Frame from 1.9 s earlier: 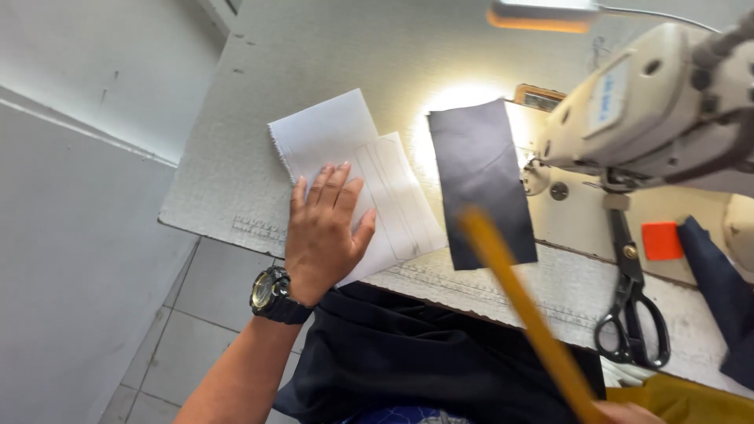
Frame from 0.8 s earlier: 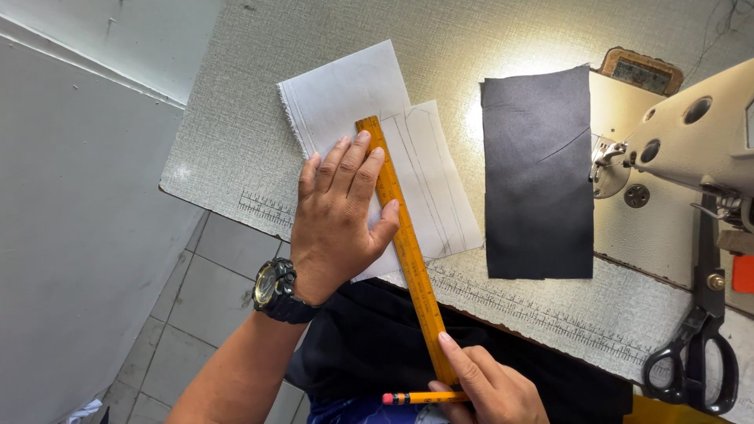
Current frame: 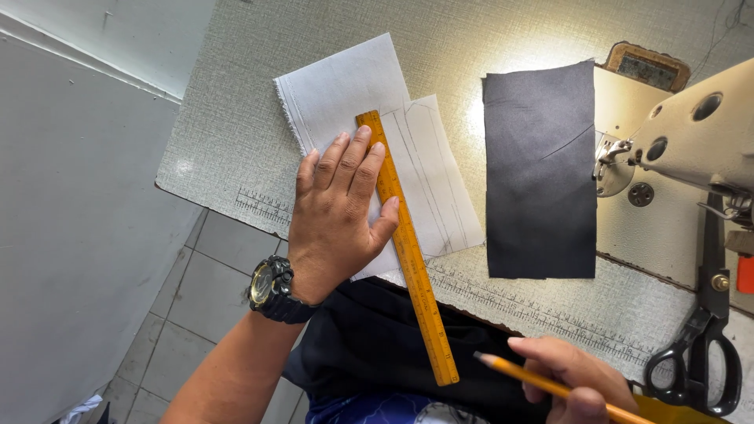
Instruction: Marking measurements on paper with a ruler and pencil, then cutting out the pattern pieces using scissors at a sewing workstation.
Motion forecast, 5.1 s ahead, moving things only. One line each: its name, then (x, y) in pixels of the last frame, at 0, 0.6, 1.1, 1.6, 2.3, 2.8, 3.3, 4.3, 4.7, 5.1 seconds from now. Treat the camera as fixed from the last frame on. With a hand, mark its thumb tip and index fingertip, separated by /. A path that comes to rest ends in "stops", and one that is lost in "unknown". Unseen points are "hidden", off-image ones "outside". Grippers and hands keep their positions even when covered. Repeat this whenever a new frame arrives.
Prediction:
yellow wooden ruler: (408, 249) (403, 238) (391, 216) (394, 232) (406, 235) (407, 236) (406, 237) (402, 236) (389, 256) (408, 251)
yellow pencil with pink eraser: (565, 392) (458, 160) (443, 160) (512, 162) (460, 224) (460, 226) (463, 222) (515, 360) (474, 229) (452, 232)
left hand: (393, 200)/(382, 148) (392, 191)/(376, 140) (387, 184)/(373, 137) (391, 201)/(372, 143) (410, 243)/(379, 140) (409, 246)/(379, 140) (408, 246)/(378, 141) (407, 249)/(374, 142) (391, 264)/(376, 158) (409, 256)/(379, 151)
right hand: (580, 380)/(509, 340) (421, 132)/(416, 130) (409, 135)/(401, 128) (451, 124)/(442, 118) (440, 200)/(430, 181) (442, 201)/(431, 182) (437, 199)/(428, 174) (501, 362)/(491, 335) (461, 223)/(443, 197) (438, 216)/(428, 201)

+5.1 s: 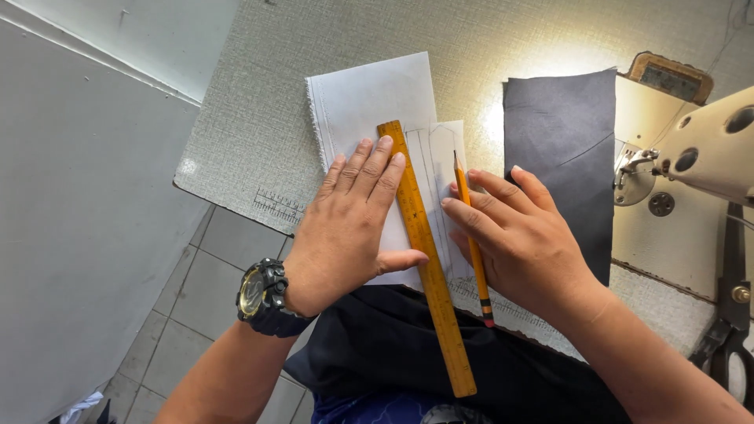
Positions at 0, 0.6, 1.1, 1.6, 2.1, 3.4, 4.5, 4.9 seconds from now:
yellow pencil with pink eraser: (472, 239) (477, 237) (493, 225) (475, 194) (471, 192) (475, 194) (480, 193) (499, 201)
right hand: (458, 223)/(449, 208) (458, 228)/(453, 206) (469, 196)/(463, 165) (447, 166)/(439, 158) (444, 163)/(435, 159) (453, 193)/(449, 162) (453, 191)/(454, 158) (473, 174)/(464, 149)

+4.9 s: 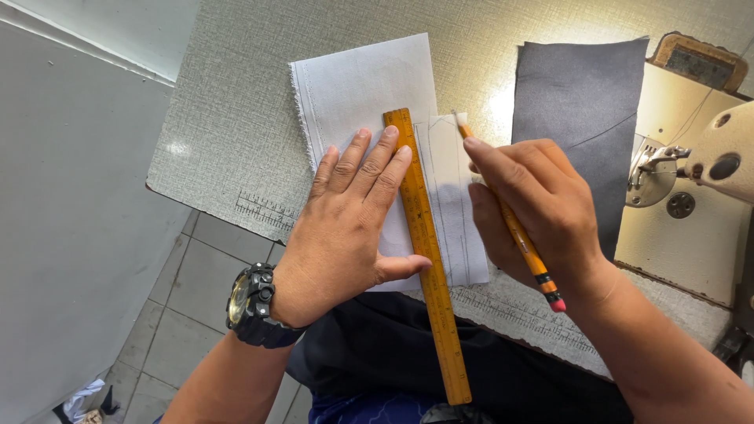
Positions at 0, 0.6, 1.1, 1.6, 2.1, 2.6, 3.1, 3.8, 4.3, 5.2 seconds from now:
yellow wooden ruler: (428, 256) (425, 256) (420, 262) (486, 234) (590, 229) (545, 245) (448, 282) (433, 287) (430, 283) (437, 281)
yellow pencil with pink eraser: (508, 212) (467, 204) outside (554, 409) outside (593, 414) (515, 402) (571, 392) (534, 386) (593, 378)
white pattern paper: (386, 163) (386, 163) (386, 163) (386, 163) (400, 175) (401, 172) (387, 175) stops
left hand: (430, 266)/(407, 150) (427, 266)/(406, 150) (423, 271)/(405, 156) (362, 216)/(357, 171) (405, 226)/(415, 183) (426, 219)/(414, 187) (436, 223)/(426, 176) (432, 240)/(417, 185) (429, 239)/(413, 184) (440, 252)/(420, 177)
right hand: (478, 180)/(469, 152) (444, 182)/(436, 174) outside (505, 386)/(496, 379) (563, 393)/(550, 384) (538, 389)/(531, 387) (478, 392)/(473, 392) (527, 350)/(546, 345) (478, 319)/(477, 321) (506, 316)/(500, 308)

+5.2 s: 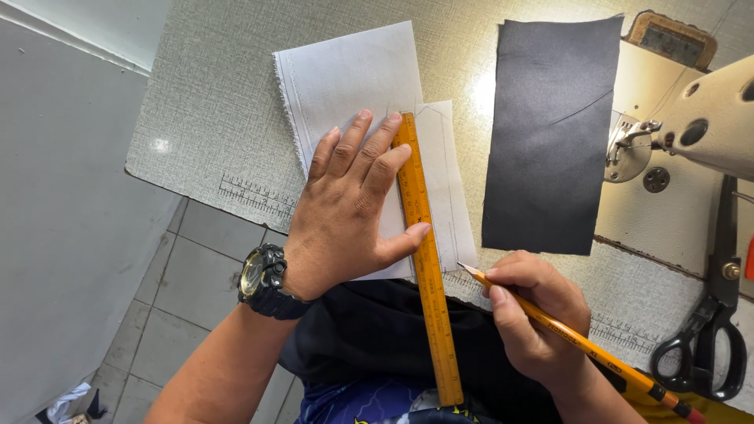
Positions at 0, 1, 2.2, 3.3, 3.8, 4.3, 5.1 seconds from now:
yellow wooden ruler: (426, 258) (430, 256) (428, 254) (429, 256) (440, 253) (431, 251) (441, 247)
yellow pencil with pink eraser: (577, 342) (550, 313) (490, 195) (503, 324) (533, 321) (555, 359) (540, 361)
left hand: (429, 230)/(407, 155) (432, 245)/(407, 154) (431, 245)/(406, 150) (436, 242)/(425, 145) (442, 241)/(428, 145) (434, 241)/(426, 145) (443, 236)/(424, 140)
right hand: (494, 289)/(488, 280) (503, 283)/(491, 260) (451, 175)/(449, 164) (476, 285)/(478, 265) (500, 291)/(497, 267) (513, 314)/(500, 307) (503, 311)/(496, 309)

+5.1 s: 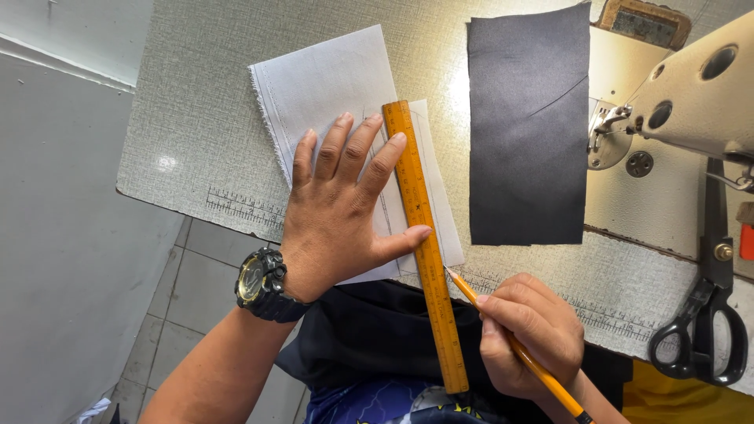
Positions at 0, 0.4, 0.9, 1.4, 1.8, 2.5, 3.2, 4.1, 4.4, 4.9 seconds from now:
yellow wooden ruler: (425, 246) (425, 248) (425, 247) (428, 244) (427, 244) (420, 257) (454, 245) (422, 249) stops
yellow pencil with pink eraser: (525, 355) (524, 356) (549, 344) (502, 173) (497, 173) outside (522, 374) (503, 271) (478, 200) (471, 203)
left hand: (428, 235)/(400, 141) (430, 236)/(403, 142) (427, 238)/(403, 143) (432, 234)/(406, 139) (432, 235)/(405, 140) (424, 245)/(394, 152) (402, 222)/(389, 149) (426, 237)/(408, 144) stops
right hand: (488, 306)/(480, 305) (486, 309)/(479, 308) (491, 282)/(477, 274) (465, 145)/(455, 138) (457, 144)/(447, 136) (528, 396)/(499, 379) (487, 371)/(480, 375) (481, 256)/(483, 218) (453, 189)/(453, 160) (448, 192)/(445, 167)

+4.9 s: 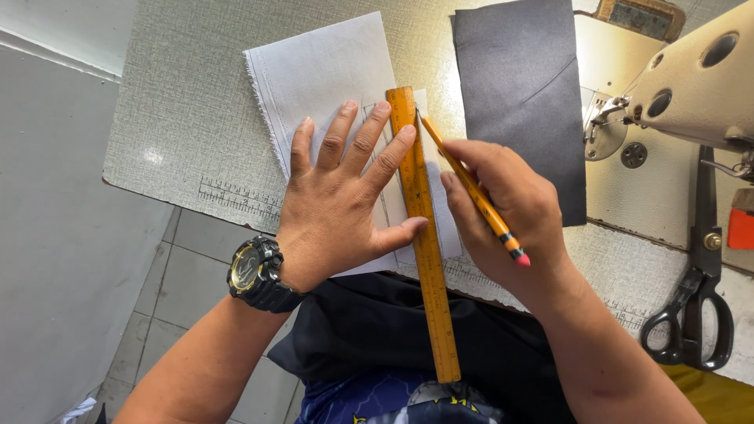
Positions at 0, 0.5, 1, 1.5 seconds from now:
yellow wooden ruler: (424, 234) (423, 240) (418, 248) (702, 288)
yellow pencil with pink eraser: (472, 188) (572, 379) (469, 356) (752, 421)
left hand: (427, 224)/(411, 130) (424, 229)/(410, 134) (414, 228)/(398, 138) (402, 200)/(401, 140)
right hand: (449, 177)/(446, 151) outside/(574, 378) (449, 365)/(462, 375) (713, 412)/(708, 402)

